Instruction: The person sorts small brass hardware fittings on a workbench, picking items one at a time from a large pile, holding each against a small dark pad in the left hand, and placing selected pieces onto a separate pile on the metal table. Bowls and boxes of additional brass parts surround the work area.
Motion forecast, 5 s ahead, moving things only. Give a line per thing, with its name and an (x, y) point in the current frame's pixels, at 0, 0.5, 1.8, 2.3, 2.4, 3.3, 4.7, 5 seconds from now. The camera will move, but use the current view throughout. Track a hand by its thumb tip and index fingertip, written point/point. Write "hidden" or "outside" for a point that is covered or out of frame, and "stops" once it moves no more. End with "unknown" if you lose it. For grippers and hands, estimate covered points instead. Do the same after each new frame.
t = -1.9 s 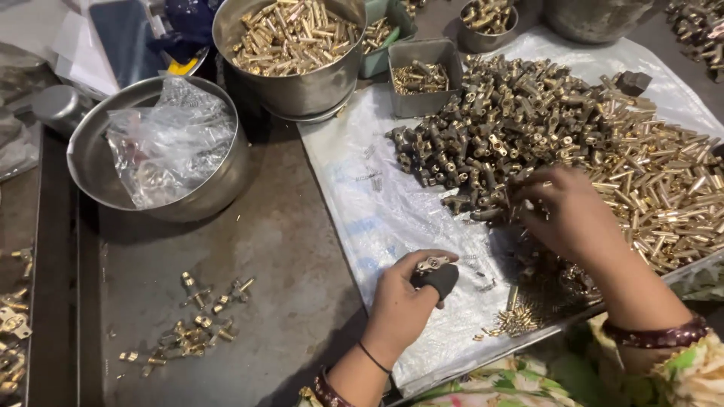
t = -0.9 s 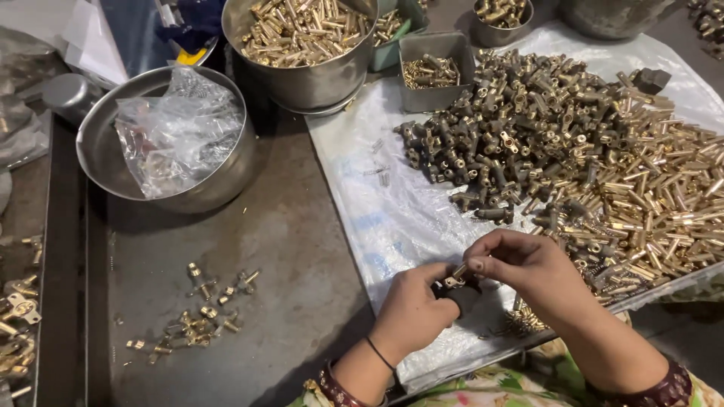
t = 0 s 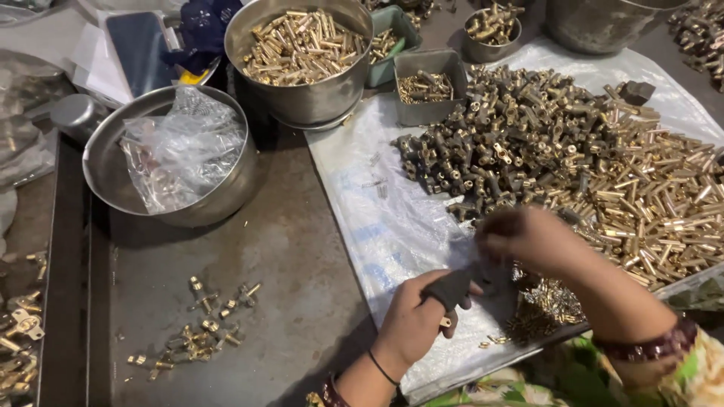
brass flanged fitting: hidden hidden (457, 298) (442, 322) (435, 313) (435, 313) (428, 309) hidden
left hand: (459, 288)/(475, 290) (443, 285)/(465, 285) (453, 316)/(465, 285) (462, 295)/(471, 307) (450, 280)/(462, 294) (433, 257)/(447, 287) (439, 272)/(446, 292) (460, 298)/(460, 271)
right hand: (486, 238)/(480, 232) (502, 211)/(493, 196) (480, 289)/(468, 276) (501, 289)/(488, 272) (511, 290)/(498, 268) (455, 298)/(451, 279) (530, 281)/(536, 259) (506, 278)/(508, 261)

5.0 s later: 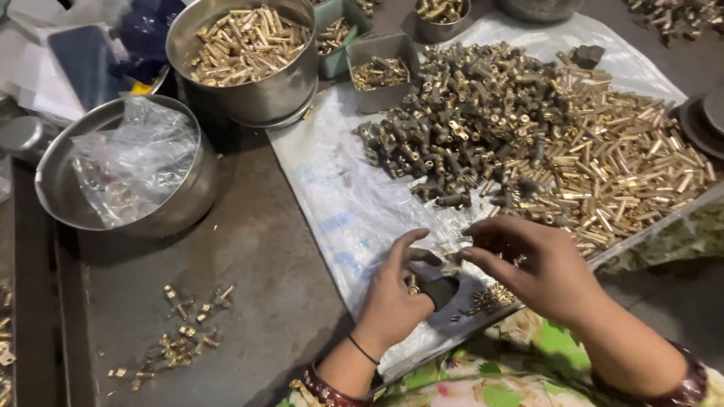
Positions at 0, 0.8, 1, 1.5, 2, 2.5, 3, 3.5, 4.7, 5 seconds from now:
brass flanged fitting: (452, 260) (421, 266) (432, 277) (435, 283) (406, 257) (429, 271) (443, 280) (422, 318) (421, 299) (417, 299)
left hand: (437, 282)/(436, 255) (430, 283)/(438, 266) (435, 292)/(444, 270) (443, 297)/(452, 276) (414, 277)/(430, 250) (435, 286)/(442, 268) (439, 299)/(445, 271) (435, 288)/(453, 280) (421, 263)/(435, 281) (422, 270)/(436, 279)
right hand: (480, 257)/(481, 241) (480, 289)/(475, 270) (461, 274)/(456, 256) (469, 271)/(466, 264) (519, 218)/(509, 199) (468, 246)/(460, 236) (463, 256)/(449, 247) (458, 278)/(445, 262) (447, 290)/(444, 278) (446, 302)/(446, 287)

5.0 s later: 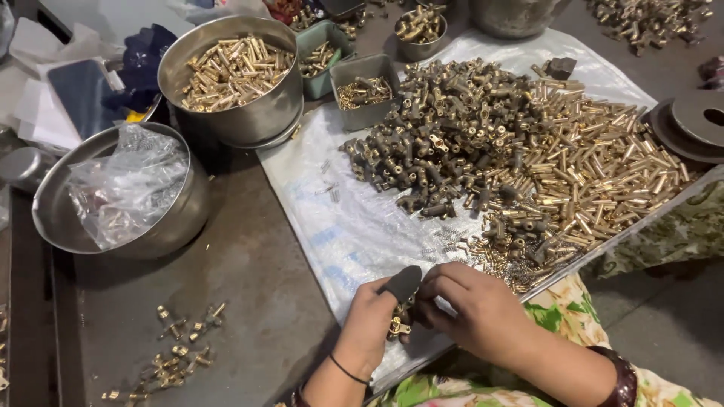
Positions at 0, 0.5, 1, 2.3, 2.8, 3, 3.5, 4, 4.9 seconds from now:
brass flanged fitting: hidden hidden (388, 248) (415, 282) (406, 268) (414, 268) (425, 285) (403, 283) (411, 294)
left hand: (408, 281)/(423, 289) (286, 287)/(291, 282) (400, 264)/(409, 244) (424, 295)/(425, 273) (417, 287)/(426, 268) (417, 295)/(423, 267) (435, 295)/(440, 286) (400, 253)/(414, 276) (403, 259)/(421, 279)
right hand: (431, 311)/(430, 296) (474, 203)/(487, 193) (430, 287)/(429, 269) (431, 284)/(430, 272) (482, 211)/(483, 193) (449, 235)/(445, 217) (439, 272)/(437, 261) (446, 329)/(438, 320) (428, 279)/(428, 267)

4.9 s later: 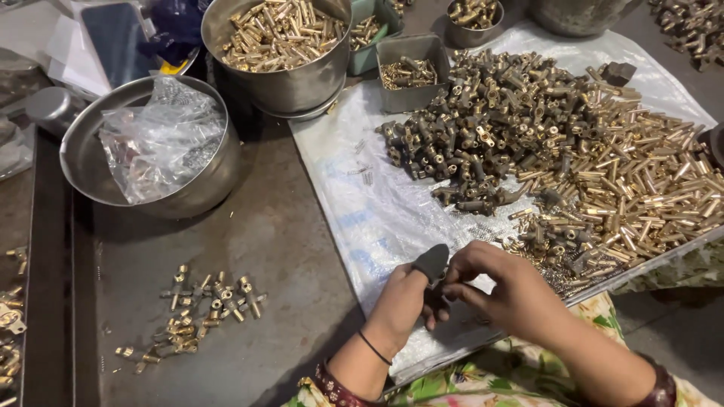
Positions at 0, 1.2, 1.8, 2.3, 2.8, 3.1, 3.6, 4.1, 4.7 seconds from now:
brass flanged fitting: hidden (440, 264) (425, 260) (441, 274) (451, 288) (433, 278) (425, 269) (427, 281) hidden
left hand: (433, 257)/(448, 280) (435, 285)/(441, 256) (442, 271)/(449, 253) (444, 293)/(453, 272) (455, 302)/(468, 287) (437, 266)/(450, 276) (413, 238)/(436, 273) (423, 248)/(439, 272) (423, 266)/(437, 268)
right hand: (459, 282)/(460, 269) (457, 253)/(454, 239) (489, 216)/(478, 204) (466, 259)/(457, 258) (466, 271)/(459, 271) (473, 297)/(462, 280) (456, 280)/(451, 266) (449, 281)/(444, 265) (459, 224)/(468, 209)

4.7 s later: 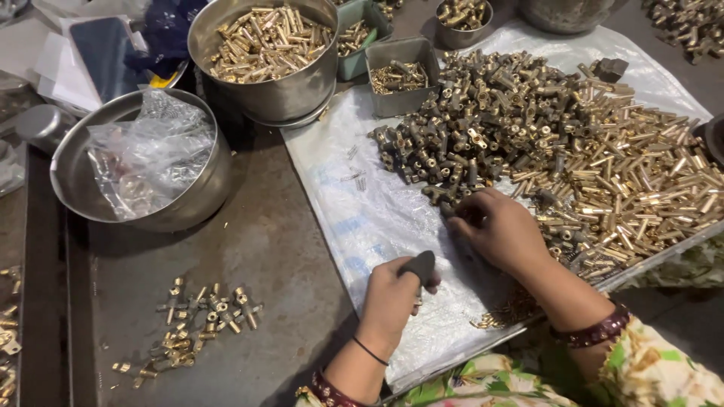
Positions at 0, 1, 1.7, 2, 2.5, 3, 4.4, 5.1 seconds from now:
brass flanged fitting: (451, 213) (428, 268) (420, 247) (419, 266) (442, 280) (427, 288) hidden hidden
small brass tube: hidden hidden hidden (489, 205) (451, 271) hidden hidden hidden
left hand: (422, 268)/(436, 270) (445, 280)/(440, 259) (428, 264)/(426, 234) (430, 276)/(431, 261) (448, 296)/(453, 278) (434, 271)/(449, 284) (246, 274)/(237, 274) (425, 287)/(438, 259)
right hand: (457, 226)/(467, 210) (466, 263)/(458, 245) (533, 218)/(522, 203) (506, 223)/(501, 207) (464, 262)/(454, 260) (496, 223)/(488, 211) (557, 209)/(565, 193) (506, 210)/(497, 197)

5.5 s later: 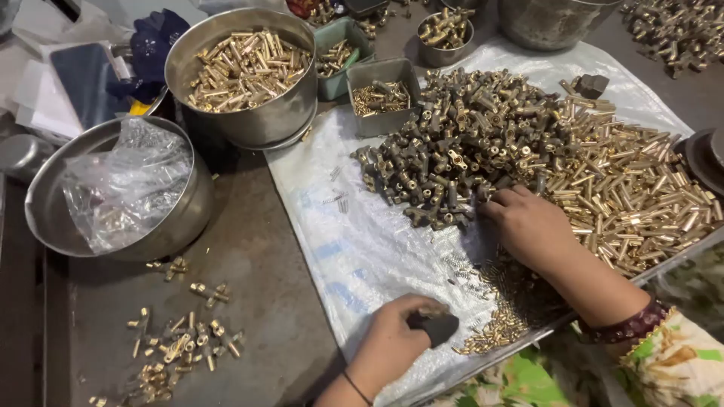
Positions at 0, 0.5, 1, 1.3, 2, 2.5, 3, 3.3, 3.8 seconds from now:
brass flanged fitting: (430, 311) (419, 298) (403, 292) (397, 285) (418, 304) (400, 299) (393, 290) (397, 296) (398, 308)
left hand: (427, 326)/(435, 308) (424, 319)/(432, 299) (423, 306)/(427, 291) (407, 306)/(419, 285) (424, 325)/(434, 306) (401, 280)/(416, 304) (382, 257)/(404, 296) (383, 265)/(400, 288) (391, 284)/(410, 297)
right hand: (502, 224)/(485, 209) (469, 259)/(463, 237) (459, 242)/(451, 231) (469, 223)/(477, 209) (429, 294)/(419, 280) (504, 254)/(500, 243) (475, 267)/(474, 249) (417, 299)/(403, 281) (416, 306)/(412, 289)

